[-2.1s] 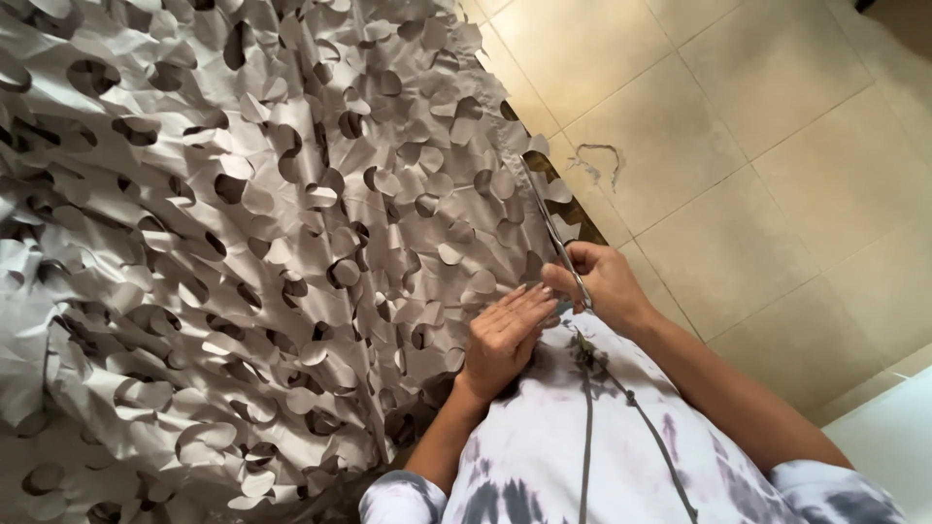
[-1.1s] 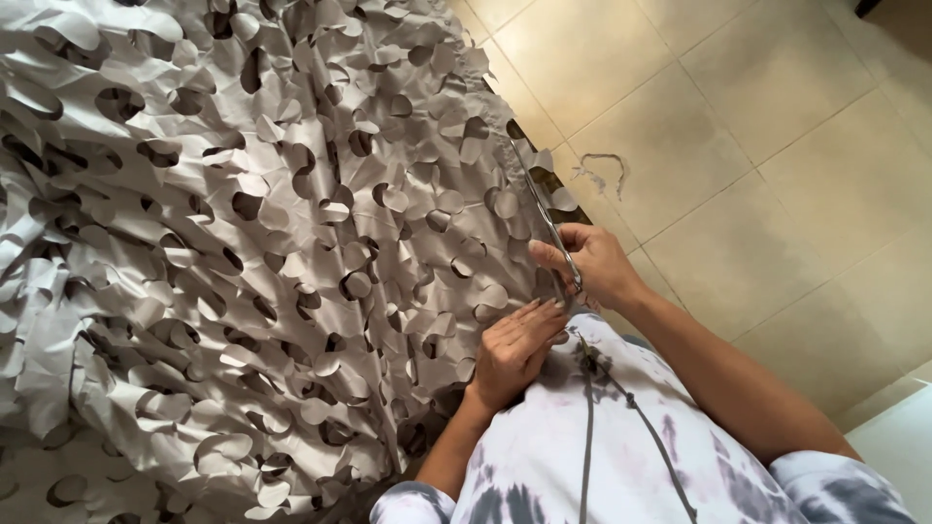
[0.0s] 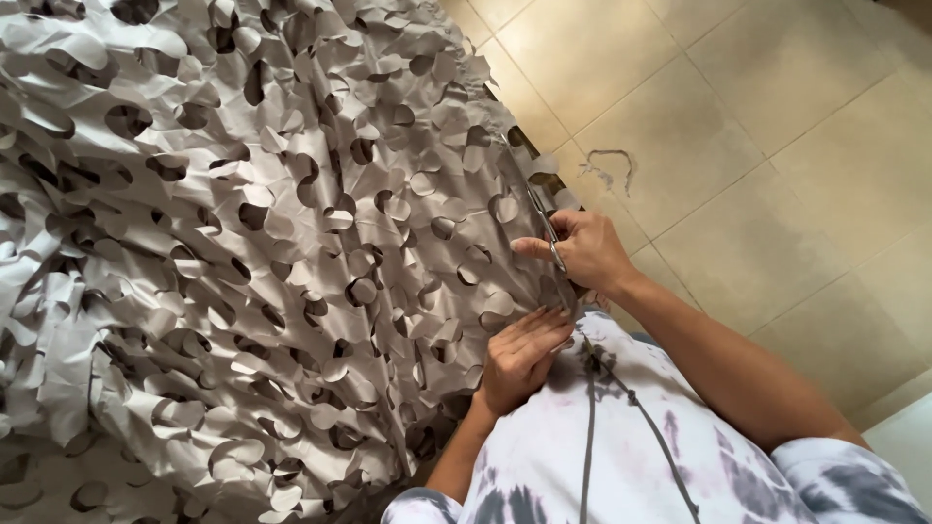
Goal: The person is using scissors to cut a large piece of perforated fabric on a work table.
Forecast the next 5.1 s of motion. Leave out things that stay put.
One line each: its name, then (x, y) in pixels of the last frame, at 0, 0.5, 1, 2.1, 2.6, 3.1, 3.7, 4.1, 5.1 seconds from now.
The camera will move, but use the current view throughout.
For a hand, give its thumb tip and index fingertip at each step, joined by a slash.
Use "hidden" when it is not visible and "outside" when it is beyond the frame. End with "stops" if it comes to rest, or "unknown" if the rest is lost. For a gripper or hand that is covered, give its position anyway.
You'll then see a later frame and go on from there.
metal scissors: (545, 220) (537, 210) (540, 209) (686, 162) (678, 163) (704, 162) (674, 306) (706, 283) (557, 302)
large grey perforated fabric: (274, 253) (274, 246) (274, 246) (276, 267) (264, 293) (276, 317) (277, 289) (273, 282) (257, 282)
left hand: (559, 343)/(576, 330) (556, 345)/(577, 332) (559, 344)/(579, 331) (460, 351)/(457, 332) (388, 339)/(379, 337) (400, 391)/(369, 382) (555, 324)/(559, 311) (541, 341)/(549, 327) (539, 364)/(547, 356)
right hand: (523, 242)/(556, 248) (508, 233)/(548, 245) (516, 235)/(546, 242) (629, 206)/(669, 192) (632, 206)/(656, 191) (658, 204)/(697, 195) (653, 353)/(661, 329) (675, 311)/(692, 297) (535, 331)/(544, 329)

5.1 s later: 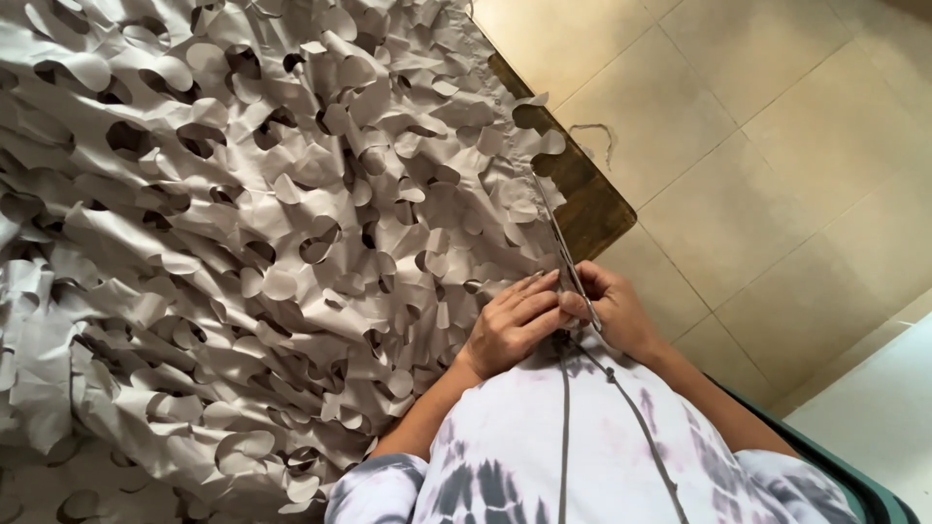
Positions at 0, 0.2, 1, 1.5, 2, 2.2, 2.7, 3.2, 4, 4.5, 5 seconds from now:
metal scissors: (569, 262) (568, 264) (574, 278) (570, 278) (574, 270) (570, 262) (572, 263) (569, 257) (560, 240) (552, 226) (553, 220)
left hand: (565, 321)/(569, 314) (568, 318)/(572, 313) (564, 328)/(571, 320) (560, 329)/(571, 320) (559, 334)/(571, 323) (562, 337)/(573, 327) (561, 339)/(572, 331) (557, 351)/(575, 336) stops
right hand: (549, 293)/(556, 291) (548, 290)/(557, 291) (563, 308)/(562, 303) (558, 308)/(561, 306) (555, 302)/(567, 301) (552, 297)/(565, 298) (549, 300)/(565, 299) (550, 285)/(568, 291) (541, 269)/(561, 277) (529, 250)/(554, 267) (531, 244)/(555, 263)

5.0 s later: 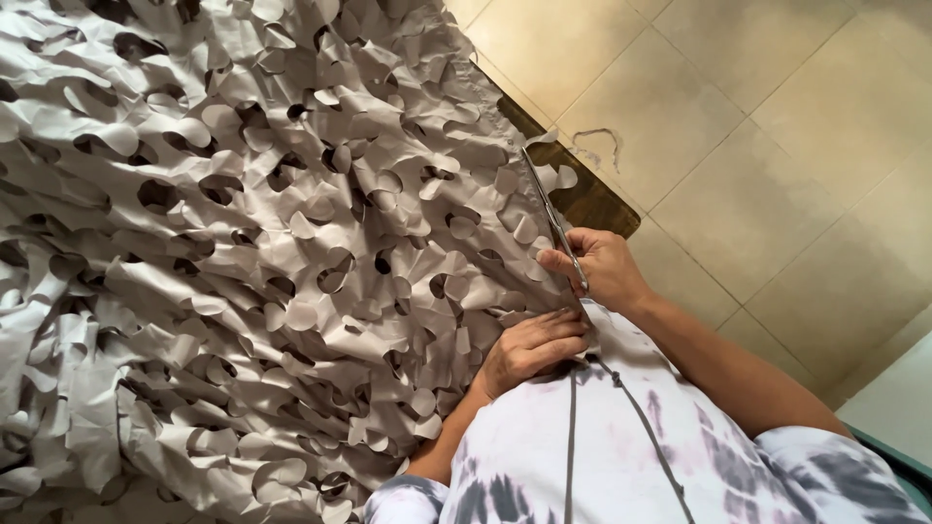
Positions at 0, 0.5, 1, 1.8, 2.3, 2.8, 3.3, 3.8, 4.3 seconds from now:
metal scissors: (558, 229) (547, 209) (548, 205) (543, 193) (532, 177) (565, 176) (650, 198) (714, 128) (596, 181)
large grey perforated fabric: (278, 263) (271, 264) (271, 262) (264, 266) (262, 265) (261, 265) (271, 261) (263, 267) (297, 285)
left hand: (572, 353)/(587, 346) (573, 355)/(587, 349) (574, 355)/(586, 349) (578, 354)/(590, 353) (580, 357)/(590, 355) (562, 348)/(576, 341) (506, 340)/(512, 343) (447, 358)/(448, 340) (385, 300)/(315, 255)
right hand: (539, 254)/(564, 270) (522, 228)/(555, 253) (525, 228)/(556, 250) (523, 219)/(554, 232) (513, 203)/(542, 215) (552, 193)/(559, 203) (606, 239)/(639, 226) (661, 166)/(695, 160) (556, 231)/(605, 182)

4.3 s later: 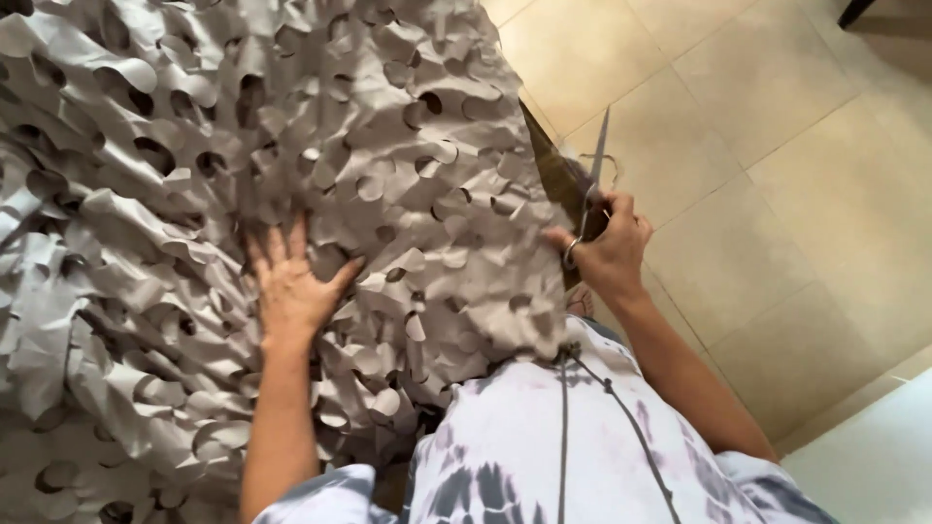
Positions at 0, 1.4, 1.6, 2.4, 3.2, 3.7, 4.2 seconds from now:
metal scissors: (591, 194) hidden (625, 285) (516, 248) (504, 232) (506, 248) (503, 242)
large grey perforated fabric: (277, 240) (254, 253) (236, 259) (236, 259) (188, 129) stops
left hand: (364, 272)/(301, 214) (440, 373)/(435, 357) (461, 295)/(443, 255) (470, 229)/(468, 203) (456, 210)/(455, 203) stops
right hand: (543, 236)/(599, 197) (722, 369)/(726, 346) (634, 335)/(598, 307) (493, 277)/(511, 289) (482, 281)/(527, 264) (477, 271)/(498, 269) (490, 261)/(495, 278)

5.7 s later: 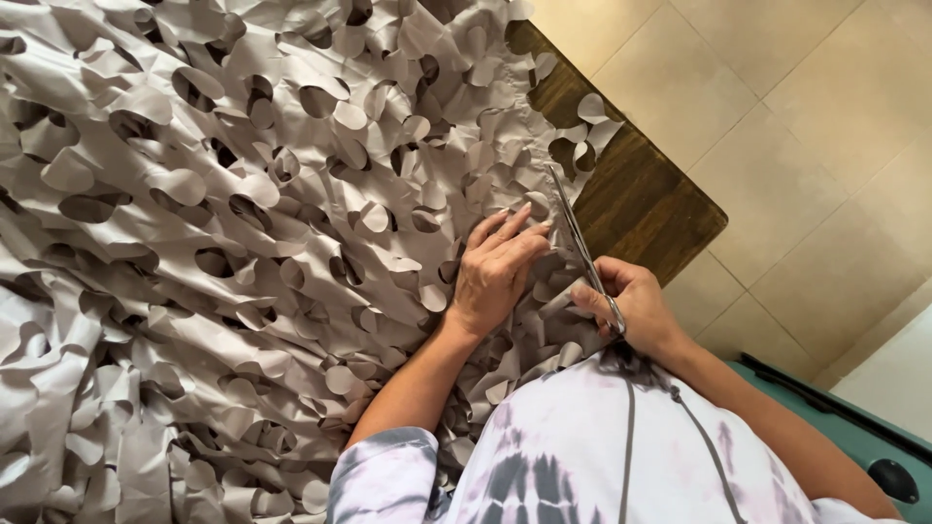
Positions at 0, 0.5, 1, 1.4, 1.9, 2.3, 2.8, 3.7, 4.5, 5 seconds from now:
metal scissors: (587, 258) (584, 253) (578, 237) (574, 226) (571, 216) (570, 208) (566, 193) (563, 167) (558, 167) (556, 159)
large grey perforated fabric: (274, 252) (273, 252) (269, 254) (267, 252) (266, 251) (264, 248) (262, 248) (254, 242) stops
right hand: (568, 287)/(582, 297) (569, 281)/(584, 294) (558, 267)/(574, 277) (551, 250)/(568, 267) (549, 238)/(565, 258) (549, 226)/(566, 247) (544, 211)/(565, 237) (542, 187)/(561, 211) (540, 184)/(558, 211) (536, 179)/(558, 203)

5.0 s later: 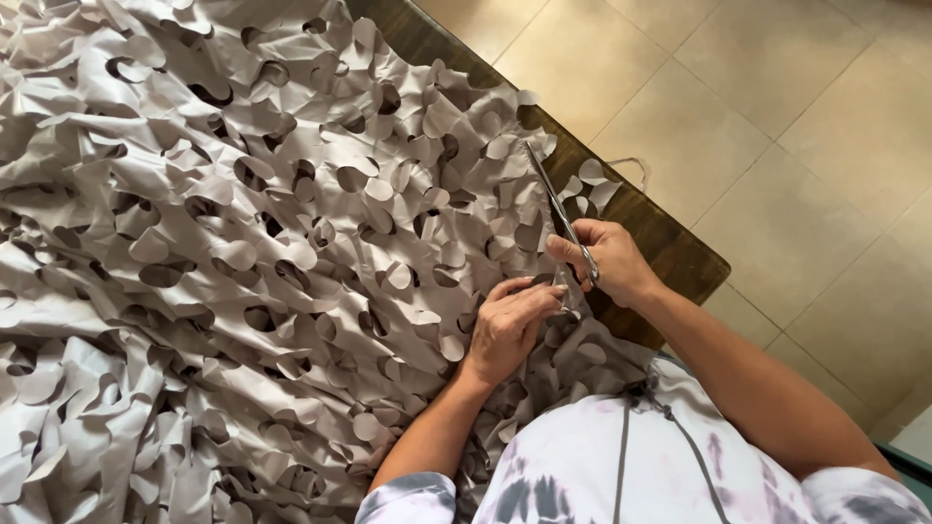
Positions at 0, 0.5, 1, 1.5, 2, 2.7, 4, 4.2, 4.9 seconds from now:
metal scissors: (562, 217) (563, 215) (561, 209) (561, 203) (562, 201) (766, 290) (746, 195) (738, 186) (577, 132)
large grey perforated fabric: (294, 295) (296, 293) (294, 293) (292, 290) (292, 287) (309, 280) (467, 430) (443, 429) (314, 321)
left hand: (555, 304)/(561, 304) (555, 303)/(560, 304) (555, 305)/(561, 305) (558, 309)/(565, 309) (561, 315)/(569, 317) (553, 322)/(511, 227) (735, 426)/(720, 412) (618, 316)/(564, 276) (430, 146)/(440, 90)
right hand: (544, 235)/(566, 256) (549, 233)/(568, 260) (548, 222)/(564, 250) (546, 215)/(564, 241) (543, 224)/(567, 245) (725, 310)/(748, 337) (733, 243)/(745, 219) (717, 241)/(731, 215) (571, 187)/(591, 160)

